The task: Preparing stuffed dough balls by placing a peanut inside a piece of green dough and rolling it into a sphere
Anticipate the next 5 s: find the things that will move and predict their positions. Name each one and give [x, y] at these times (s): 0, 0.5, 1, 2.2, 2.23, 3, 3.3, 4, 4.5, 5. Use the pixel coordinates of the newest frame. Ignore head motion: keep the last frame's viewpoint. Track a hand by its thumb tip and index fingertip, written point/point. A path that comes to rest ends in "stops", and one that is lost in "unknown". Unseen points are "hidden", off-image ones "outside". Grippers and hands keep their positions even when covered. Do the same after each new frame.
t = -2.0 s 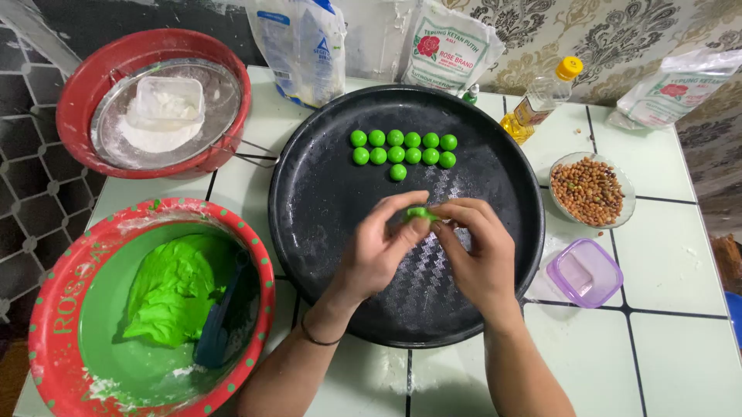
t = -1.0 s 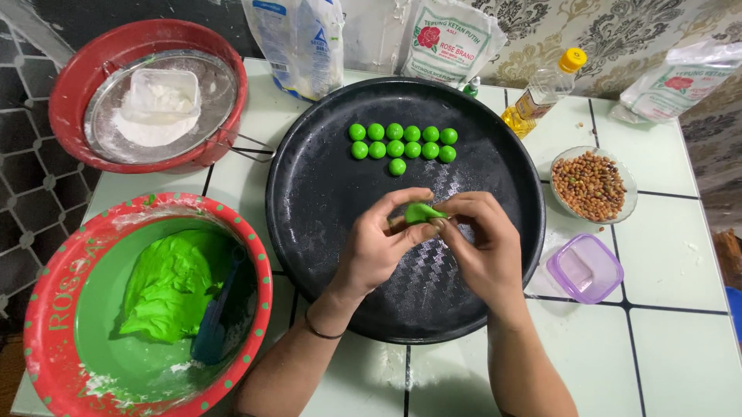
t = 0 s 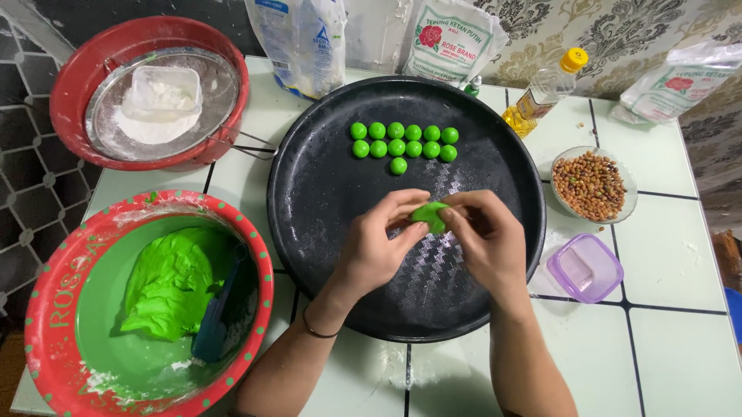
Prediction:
small piece of green dough: [431, 215] [425, 217] [433, 244] [434, 224] [433, 223] [436, 230] [439, 234] [424, 200] [424, 205] [427, 212]
left hand: [426, 226]/[428, 195] [420, 221]/[423, 206] [432, 242]/[440, 229] [427, 229]/[434, 206] [426, 230]/[434, 207] [431, 232]/[439, 216] [436, 235]/[443, 220] [419, 226]/[416, 183] [422, 222]/[425, 189] [421, 217]/[420, 199]
right hand: [439, 213]/[441, 201] [436, 219]/[435, 207] [602, 192]/[601, 175] [587, 190]/[592, 185] [588, 189]/[592, 185] [576, 185]/[575, 180] [597, 184]/[590, 178] [449, 216]/[451, 201] [441, 203]/[439, 198] [437, 222]/[442, 191]

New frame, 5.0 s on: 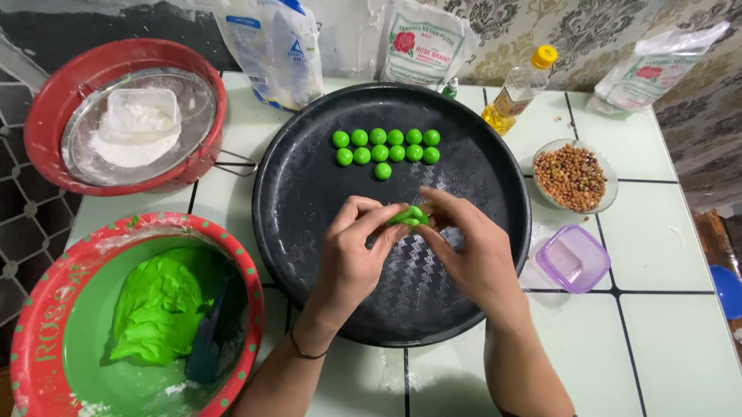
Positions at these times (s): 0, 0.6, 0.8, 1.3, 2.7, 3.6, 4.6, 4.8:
right hand: [420, 226]/[422, 196] [421, 216]/[424, 199] [424, 220]/[422, 207] [421, 228]/[420, 216] [425, 219]/[423, 210] [425, 221]/[425, 213] [429, 223]/[425, 210] [426, 223]/[424, 220]

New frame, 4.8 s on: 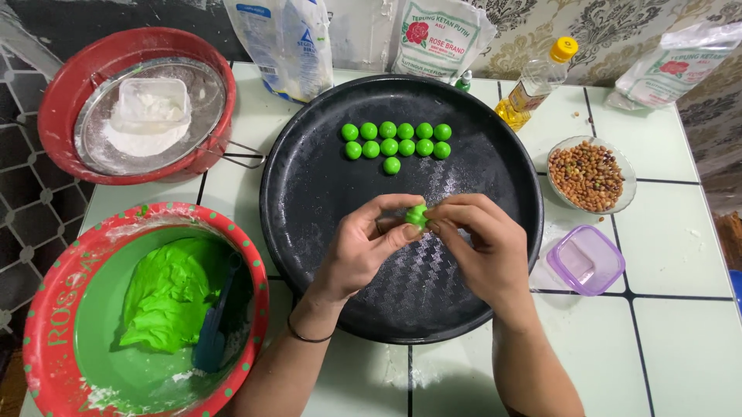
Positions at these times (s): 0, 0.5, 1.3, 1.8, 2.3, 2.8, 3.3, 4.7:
small piece of green dough: [417, 215] [420, 215] [421, 215] [419, 213] [417, 214] [413, 206] [409, 200] hidden
left hand: [413, 229]/[419, 201] [418, 234]/[421, 197] [416, 229]/[417, 191] [415, 227]/[417, 197] [418, 236]/[416, 197] [407, 221]/[406, 192] [398, 216]/[398, 175] [356, 217]/[428, 179]
right hand: [432, 220]/[431, 217] [434, 221]/[433, 215] [434, 218]/[431, 211] [433, 214]/[430, 200] [432, 219]/[432, 213] [447, 210]/[442, 201] [431, 218]/[420, 194] [338, 319]/[323, 244]

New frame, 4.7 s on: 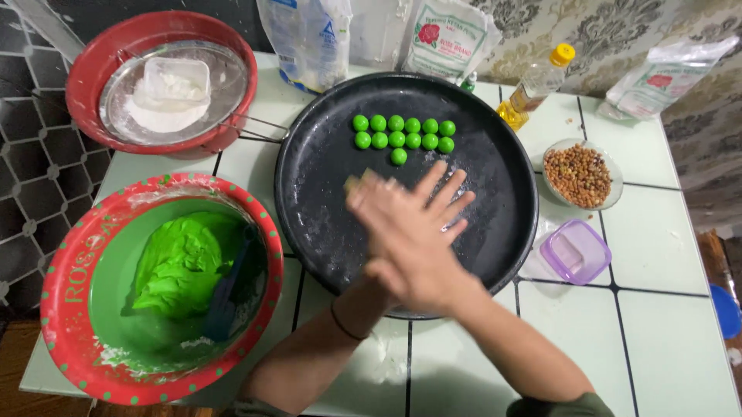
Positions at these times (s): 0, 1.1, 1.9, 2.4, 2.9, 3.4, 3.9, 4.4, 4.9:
small piece of green dough: hidden [405, 234] [403, 232] [402, 233] [393, 232] [389, 230] [392, 228] [391, 227] hidden
left hand: [375, 189]/[440, 161] [369, 180]/[425, 167] [362, 171]/[421, 150] [365, 174]/[421, 158] [357, 174]/[412, 158] [351, 174]/[405, 156] [348, 172]/[407, 150] [346, 174]/[402, 149] [393, 211]/[438, 188]
right hand: [362, 270]/[351, 203] [503, 229]/[504, 200] [533, 239]/[528, 213] [404, 284]/[394, 237] [404, 285]/[395, 231] [418, 283]/[405, 238] [407, 286]/[409, 233] [398, 296]/[396, 239] [377, 263]/[384, 214]

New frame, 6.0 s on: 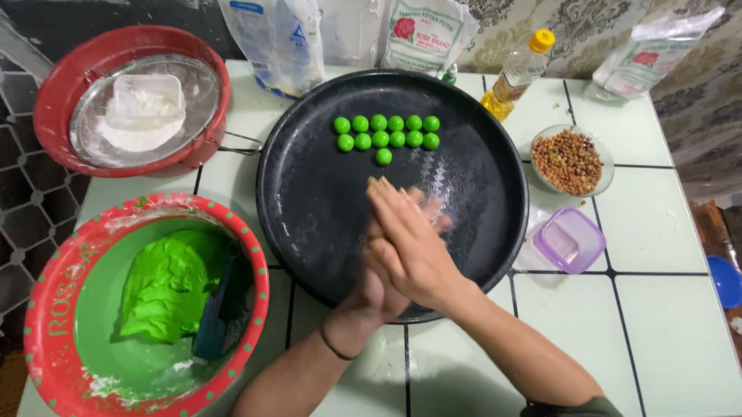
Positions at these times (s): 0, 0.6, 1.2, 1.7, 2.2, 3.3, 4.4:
left hand: [355, 211]/[406, 194] [374, 202]/[423, 190] [384, 211]/[371, 186] [347, 188]/[399, 170] [366, 162]/[412, 145] [347, 171]/[402, 145] [346, 151]/[394, 135]
right hand: [375, 244]/[369, 193] [373, 257]/[370, 206] [357, 266]/[350, 215] [359, 256]/[349, 211] [368, 209]/[364, 169] [370, 202]/[357, 162] [353, 220]/[345, 177]

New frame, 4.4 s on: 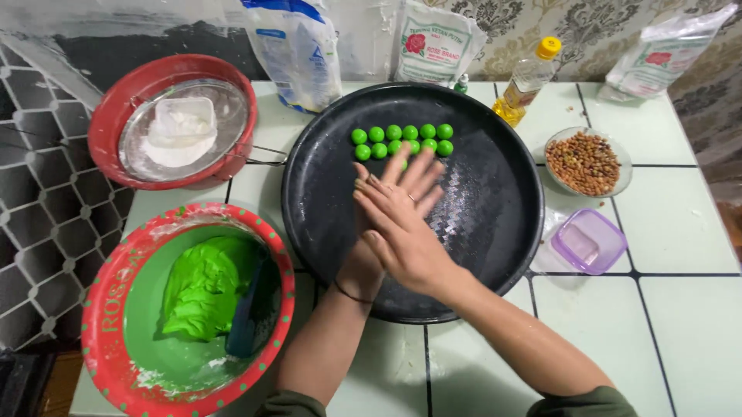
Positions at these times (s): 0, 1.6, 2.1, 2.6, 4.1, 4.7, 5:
small piece of green dough: hidden [415, 230] [415, 241] [405, 226] hidden [382, 234] [387, 237]
left hand: [365, 162]/[409, 146] [396, 185]/[433, 183] [398, 193]/[436, 195] [386, 180]/[420, 178] [370, 218]/[431, 180] [334, 181]/[388, 141] [339, 182]/[398, 145]

